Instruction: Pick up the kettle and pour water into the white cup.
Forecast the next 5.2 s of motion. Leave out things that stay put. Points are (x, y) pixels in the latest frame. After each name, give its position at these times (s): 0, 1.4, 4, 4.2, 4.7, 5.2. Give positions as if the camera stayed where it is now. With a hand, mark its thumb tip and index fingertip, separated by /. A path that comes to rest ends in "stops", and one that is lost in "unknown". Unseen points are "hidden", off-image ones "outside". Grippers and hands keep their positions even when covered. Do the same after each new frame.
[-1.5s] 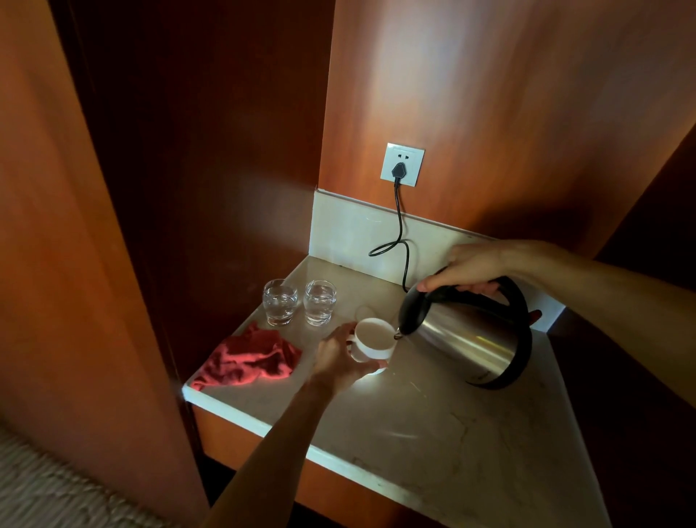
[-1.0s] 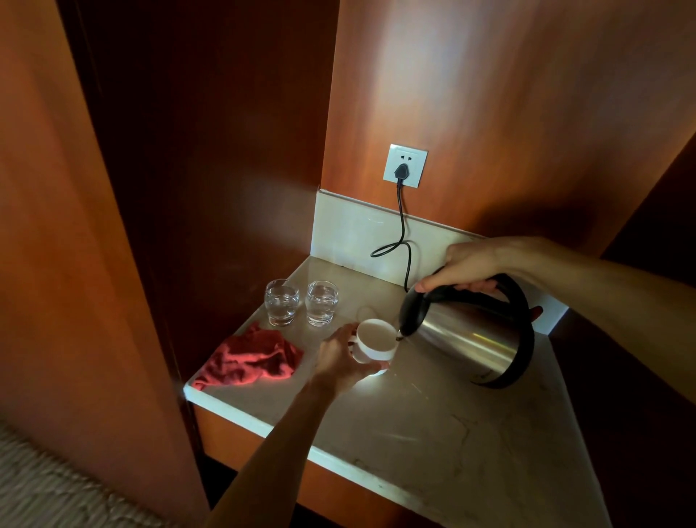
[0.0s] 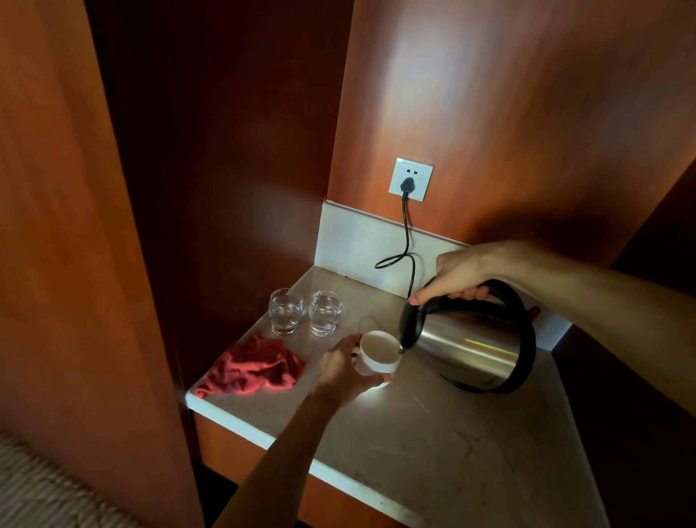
stainless steel kettle: (470, 341) (464, 335) (450, 326) (448, 331) (469, 362) (485, 316)
right hand: (412, 301)/(454, 290) (403, 301)/(440, 287) (393, 310)/(421, 290) (386, 309)/(418, 288) (435, 301)/(473, 315) (525, 277)/(531, 311)

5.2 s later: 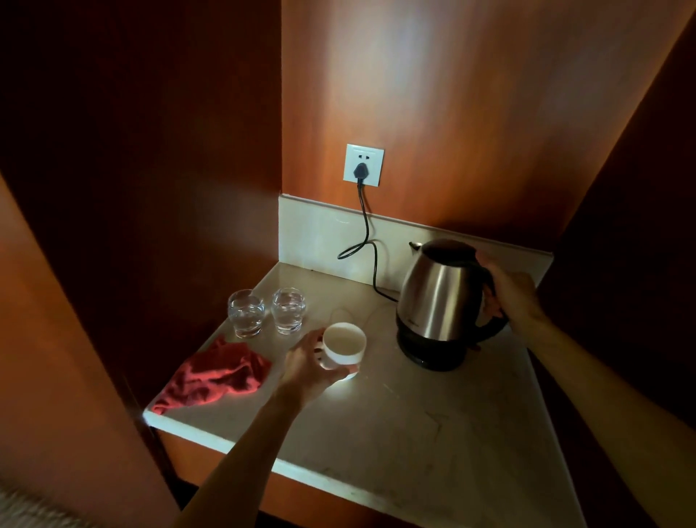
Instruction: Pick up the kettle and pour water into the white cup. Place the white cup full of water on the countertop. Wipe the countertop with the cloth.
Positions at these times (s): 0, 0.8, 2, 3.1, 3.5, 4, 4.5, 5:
stainless steel kettle: (443, 297) (443, 316) stops
white cup: (344, 347) (343, 347) (341, 294) stops
red cloth: (215, 376) (215, 376) (215, 376) (237, 370) (225, 368) (262, 374) (251, 356) (251, 358)
left hand: (357, 374)/(333, 334) (358, 373)/(335, 334) (361, 305)/(326, 288) (220, 362)/(222, 348) (202, 380)/(207, 370) (252, 381)/(251, 360) (248, 377)/(243, 362) (244, 379)/(247, 369)
right hand: (475, 255)/(484, 287) (476, 285)/(484, 319) (471, 285)/(472, 319) (262, 351)/(265, 346) (234, 377)/(236, 375) (266, 377)/(263, 359) (251, 376)/(254, 344) (256, 386)/(254, 365)

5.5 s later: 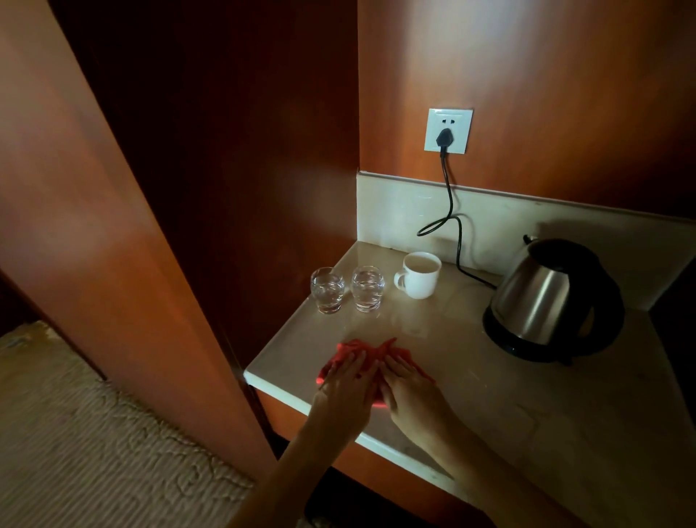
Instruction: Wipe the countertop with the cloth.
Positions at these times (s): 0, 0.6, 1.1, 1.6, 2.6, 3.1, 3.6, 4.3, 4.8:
red cloth: (374, 364) (361, 340) (359, 332) (380, 360) (401, 321) (418, 315) (437, 319) (438, 316) (440, 328)
left hand: (370, 385)/(375, 366) (353, 349)/(363, 335) (352, 341)/(358, 330) (376, 372)/(387, 354) (407, 349)/(402, 335) (423, 337)/(421, 326) (436, 340)/(437, 324) (444, 326)/(439, 313) (450, 338)/(445, 322)
right hand: (385, 382)/(380, 373) (368, 379)/(368, 353) (364, 359)/(366, 339) (378, 419)/(388, 375) (411, 328)/(405, 323) (425, 324)/(421, 312) (447, 340)/(445, 322) (446, 335)/(447, 329) (451, 339)/(447, 330)

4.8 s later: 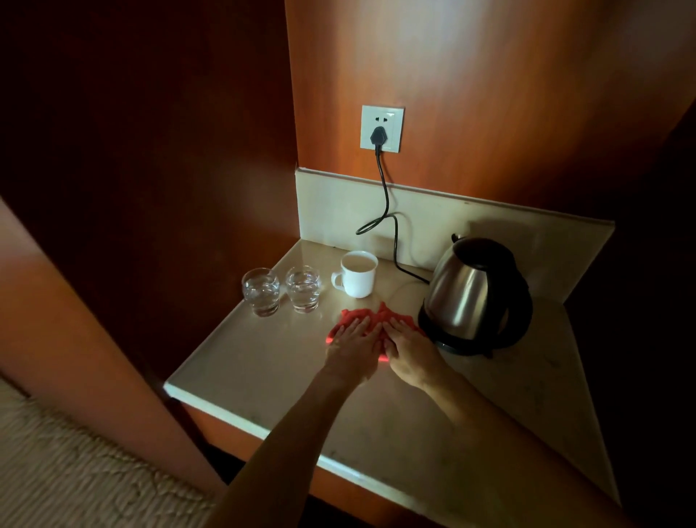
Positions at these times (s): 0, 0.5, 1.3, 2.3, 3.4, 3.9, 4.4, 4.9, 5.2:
red cloth: (377, 327) (388, 362) (464, 383) (464, 398) (370, 369) (362, 320) (368, 351) (366, 330) (418, 374)
left hand: (382, 338)/(381, 321) (391, 380)/(388, 355) (474, 417)/(472, 393) (469, 421)/(470, 389) (373, 404)/(369, 385) (362, 346)/(358, 339) (368, 386)/(369, 364) (370, 354)/(367, 341) (423, 407)/(419, 378)
right hand: (384, 338)/(383, 329) (400, 393)/(403, 384) (476, 413)/(474, 381) (473, 433)/(474, 407) (378, 400)/(377, 385) (367, 336)/(365, 321) (379, 383)/(376, 361) (380, 351)/(378, 338) (426, 404)/(423, 384)

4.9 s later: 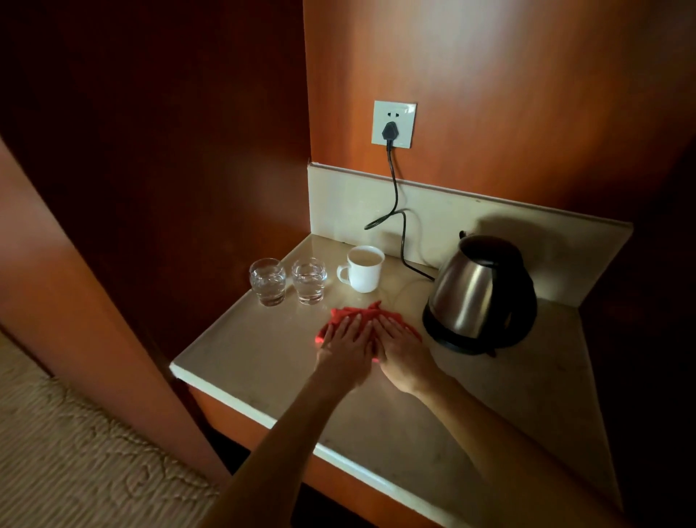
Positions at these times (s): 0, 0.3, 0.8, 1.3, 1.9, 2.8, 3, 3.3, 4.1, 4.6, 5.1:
red cloth: (369, 323) (417, 369) (453, 374) (450, 368) (403, 395) (368, 335) (364, 323) (341, 368) (299, 333) (385, 323) (341, 313)
left hand: (371, 346)/(369, 334) (419, 401)/(418, 373) (464, 423)/(458, 384) (469, 404)/(459, 364) (404, 426)/(410, 395) (361, 357)/(364, 343) (364, 341)/(366, 323) (337, 396)/(344, 367) (296, 355)/(299, 341) (384, 345)/(386, 331) (340, 331)/(340, 317)
right hand: (381, 345)/(380, 332) (424, 399)/(423, 380) (470, 416)/(462, 386) (467, 392)/(459, 366) (407, 464)/(411, 413) (374, 365)/(376, 347) (367, 342)/(369, 322) (346, 399)/(347, 373) (305, 357)/(307, 336) (392, 347)/(392, 334) (348, 336)/(346, 316)

